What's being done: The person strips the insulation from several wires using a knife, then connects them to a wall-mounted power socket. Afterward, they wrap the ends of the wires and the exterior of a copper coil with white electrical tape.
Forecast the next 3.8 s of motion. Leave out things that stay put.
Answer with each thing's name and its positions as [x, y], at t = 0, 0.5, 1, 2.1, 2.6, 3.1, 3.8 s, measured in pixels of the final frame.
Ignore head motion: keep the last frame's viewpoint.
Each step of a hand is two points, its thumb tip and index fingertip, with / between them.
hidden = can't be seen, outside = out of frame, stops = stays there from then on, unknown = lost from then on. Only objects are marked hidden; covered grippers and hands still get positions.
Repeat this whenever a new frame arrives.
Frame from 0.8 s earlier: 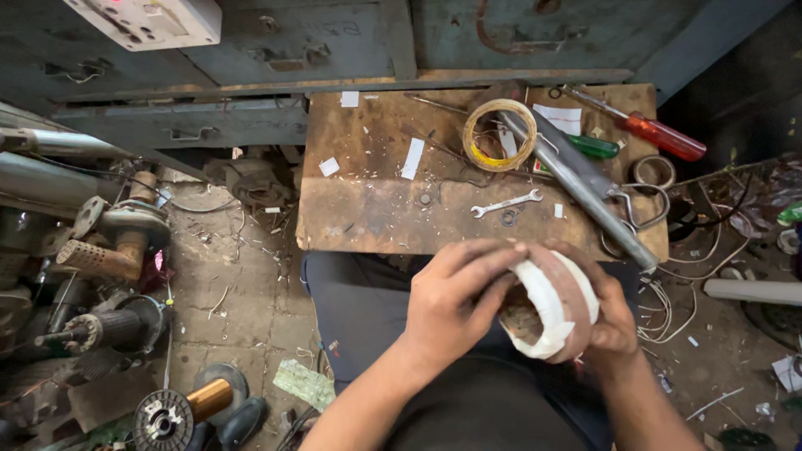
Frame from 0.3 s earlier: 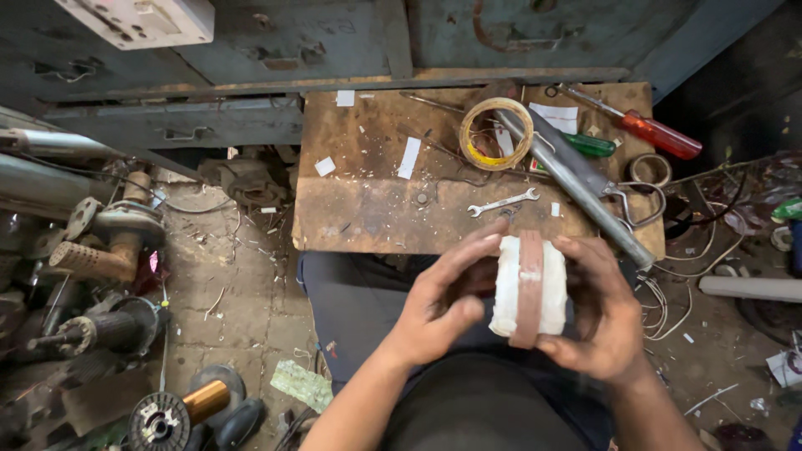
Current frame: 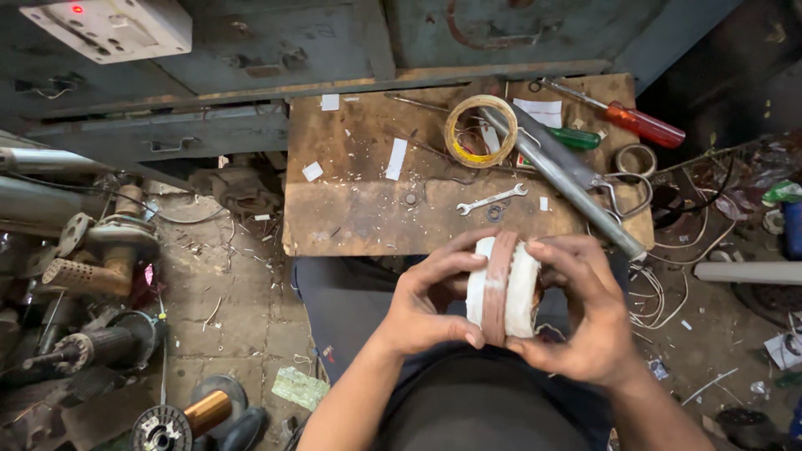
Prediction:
motor stator coil wrapped in white tape: [503, 288] [506, 276] [540, 276] [507, 289] [552, 295] [552, 301] [524, 270]
left hand: [477, 343]/[481, 260] [489, 328]/[459, 236] [522, 307]/[510, 208] [446, 276]/[481, 173] [445, 269]/[482, 207] [482, 277]/[514, 248] [468, 251]/[471, 227]
right hand: [509, 341]/[533, 245] [544, 310]/[532, 217] [588, 286]/[528, 226] [502, 334]/[527, 230] [665, 279]/[528, 232] [663, 283]/[530, 243] [588, 266]/[530, 225]

